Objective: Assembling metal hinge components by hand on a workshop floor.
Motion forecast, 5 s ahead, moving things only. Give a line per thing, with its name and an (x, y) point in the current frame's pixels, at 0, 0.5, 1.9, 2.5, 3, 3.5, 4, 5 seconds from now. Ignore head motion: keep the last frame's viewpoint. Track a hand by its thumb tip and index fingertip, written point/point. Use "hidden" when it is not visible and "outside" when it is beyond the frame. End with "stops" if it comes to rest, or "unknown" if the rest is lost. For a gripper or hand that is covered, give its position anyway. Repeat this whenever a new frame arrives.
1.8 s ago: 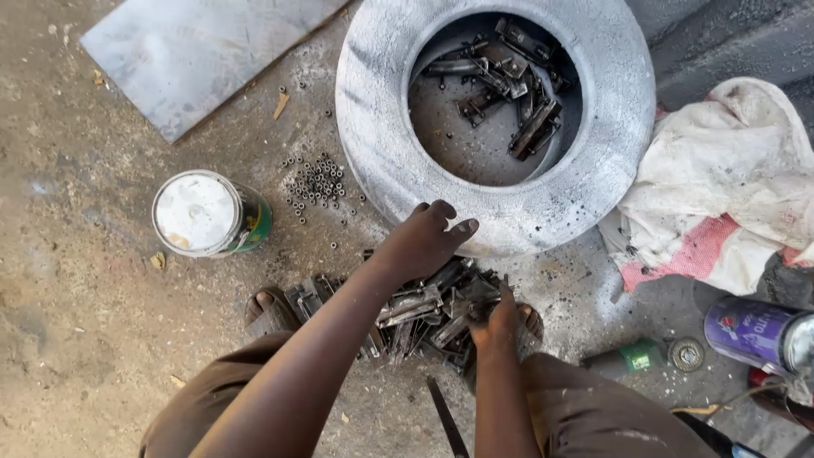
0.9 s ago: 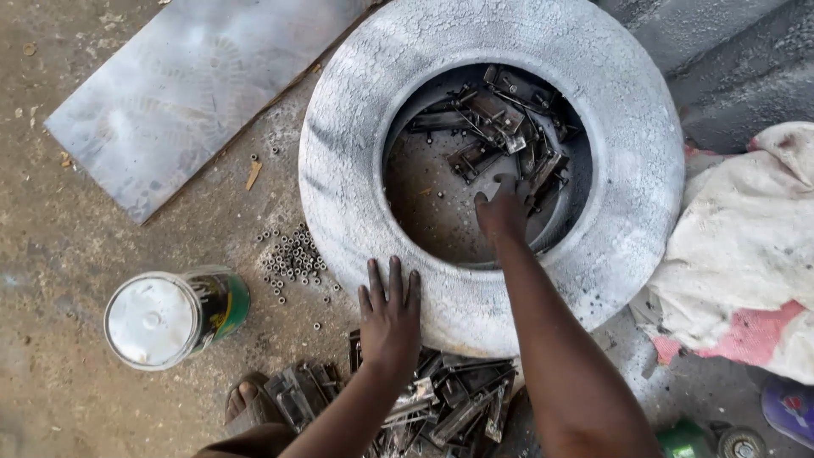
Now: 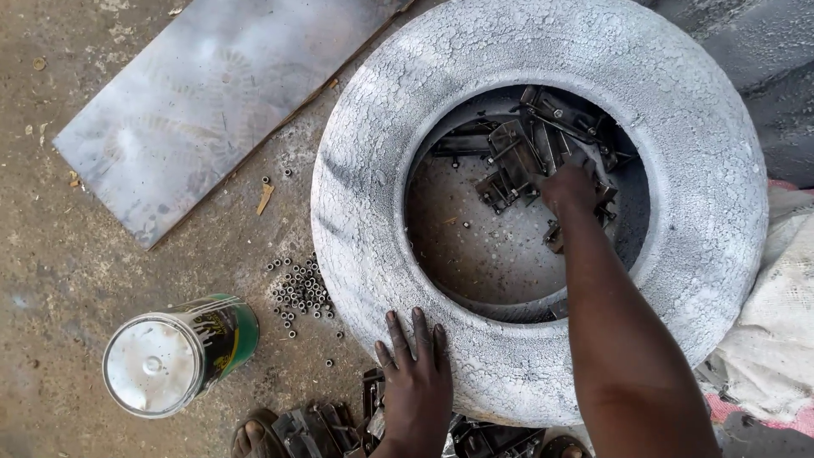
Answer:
metal hinge assembly with protruding bolts: hidden (524, 152) (482, 280) (583, 424) outside outside (281, 428) (274, 439)
dark metal hinge plate: hidden (488, 174) (441, 252) (464, 311) (442, 337) (384, 406) stops
left hand: (435, 367)/(440, 327) (441, 372)/(441, 324) (457, 330)/(441, 296) (447, 358)/(435, 306) outside/(444, 365) (215, 457)/(286, 423) (229, 430)/(272, 363) (238, 448)/(278, 378)
right hand: (530, 176)/(578, 157) (507, 187)/(536, 167) (470, 343)/(500, 298) outside/(595, 456) outside outside outside outside

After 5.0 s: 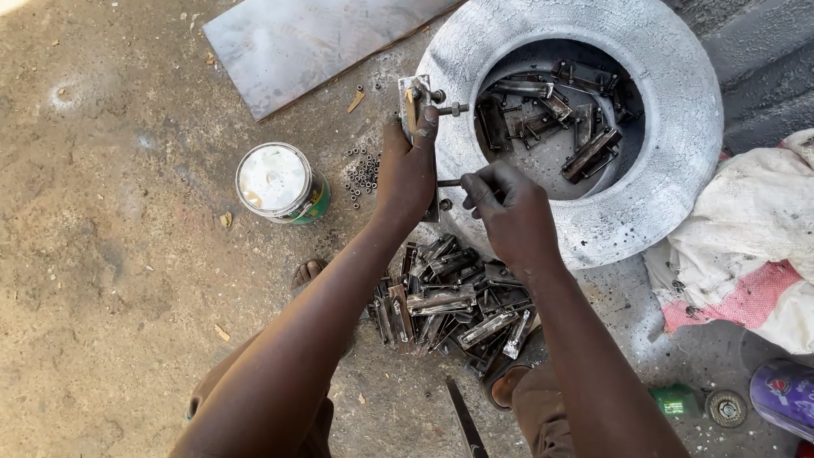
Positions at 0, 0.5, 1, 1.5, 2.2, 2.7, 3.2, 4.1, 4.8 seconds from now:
left hand: (429, 109)/(418, 130) (431, 112)/(413, 127) (429, 111)/(409, 123) (433, 113)/(413, 123) (436, 119)/(420, 134) (432, 117)/(422, 139) (431, 112)/(408, 121) (412, 111)/(421, 136) (398, 105)/(418, 137)
right hand: (467, 176)/(469, 192) (472, 181)/(476, 167) (478, 191)/(465, 178) (472, 191)/(467, 184) (470, 181)/(470, 186) (472, 192)/(473, 181) (475, 199)/(472, 180) (461, 184)/(453, 198) (463, 172)/(461, 178)

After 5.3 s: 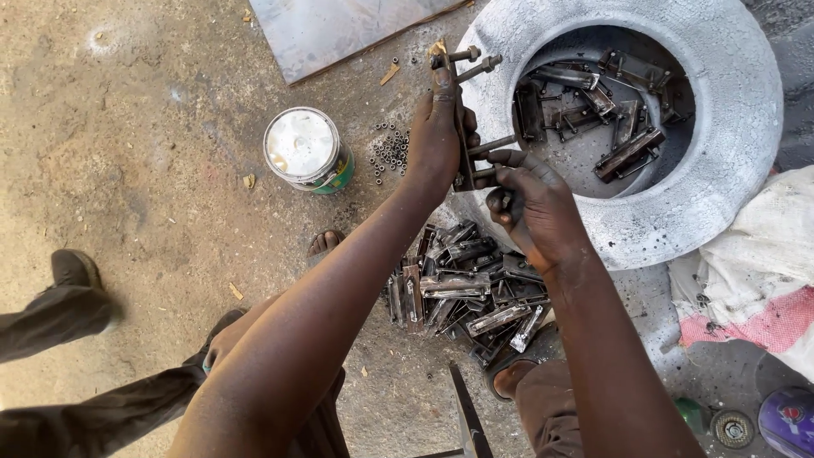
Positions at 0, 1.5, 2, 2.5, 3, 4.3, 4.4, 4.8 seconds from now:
metal hinge assembly with protruding bolts: (455, 120) (459, 126) (457, 122) (460, 125) (459, 124) (466, 129) (483, 140) (507, 139)
left hand: (443, 71)/(460, 108) (447, 79)/(462, 120) (442, 76)/(465, 111) (451, 79)/(468, 113) (451, 80)/(467, 114) (464, 90)/(477, 109) (495, 105)/(492, 120) (524, 129)/(491, 123)
right hand: (495, 177)/(499, 163) (503, 157)/(499, 159) (497, 181)/(489, 161) (500, 186)/(493, 170) (504, 167)/(494, 166) (526, 178)/(509, 168) (560, 150)/(531, 163) (541, 150)/(559, 145)

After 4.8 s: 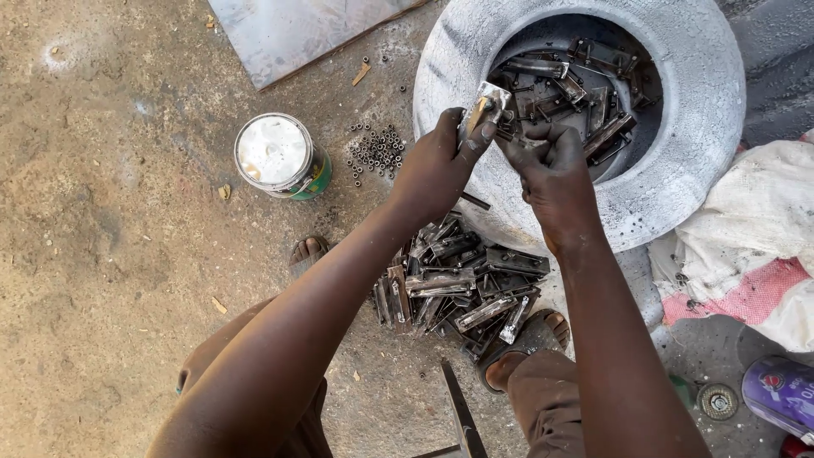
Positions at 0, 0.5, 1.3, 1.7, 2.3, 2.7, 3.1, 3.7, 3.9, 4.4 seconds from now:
right hand: (509, 143)/(528, 136) (513, 140)/(522, 132) (531, 141)/(522, 144) (529, 147)/(524, 135) (530, 152)/(523, 133) (521, 163)/(526, 139) (519, 150)/(510, 140) (535, 138)/(522, 138) (528, 150)/(518, 131) (530, 143)/(510, 132)

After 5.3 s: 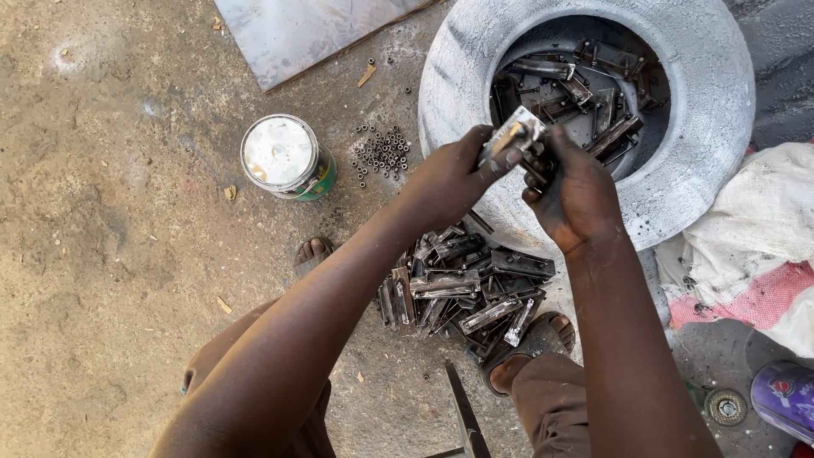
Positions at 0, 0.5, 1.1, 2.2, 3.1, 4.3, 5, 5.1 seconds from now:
left hand: (514, 147)/(491, 135) (515, 150)/(493, 140) (514, 137)/(500, 131) (498, 133)/(496, 133) (497, 131)/(492, 139) (494, 126)/(494, 136) stops
right hand: (559, 128)/(531, 135) (544, 154)/(545, 128) (550, 132)/(535, 142) (526, 140)/(532, 129) (547, 131)/(534, 142) (535, 136)/(533, 127) (552, 128)/(534, 128) (536, 145)/(534, 132)

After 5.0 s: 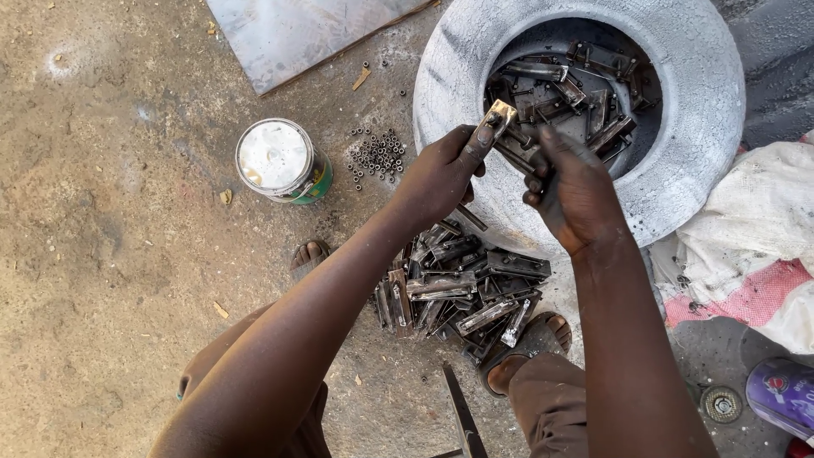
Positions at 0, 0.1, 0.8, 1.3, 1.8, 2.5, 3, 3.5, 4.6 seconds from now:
metal hinge assembly with protruding bolts: (483, 144) (484, 144) (485, 145) (486, 143) (490, 146) (488, 147) (492, 162) (486, 164) (397, 256)
left hand: (484, 125)/(487, 138) (485, 127)/(487, 140) (488, 128)/(488, 137) (488, 126)/(489, 136) (492, 128)/(494, 140) (490, 127)/(492, 140) (504, 134)/(509, 143) (495, 130)/(504, 138) (398, 137)/(394, 152)
right hand: (543, 131)/(526, 131) (528, 148)/(526, 135) (536, 137)/(534, 127) (531, 147)/(528, 134) (549, 127)/(524, 134) (565, 144)/(544, 128) outside unknown

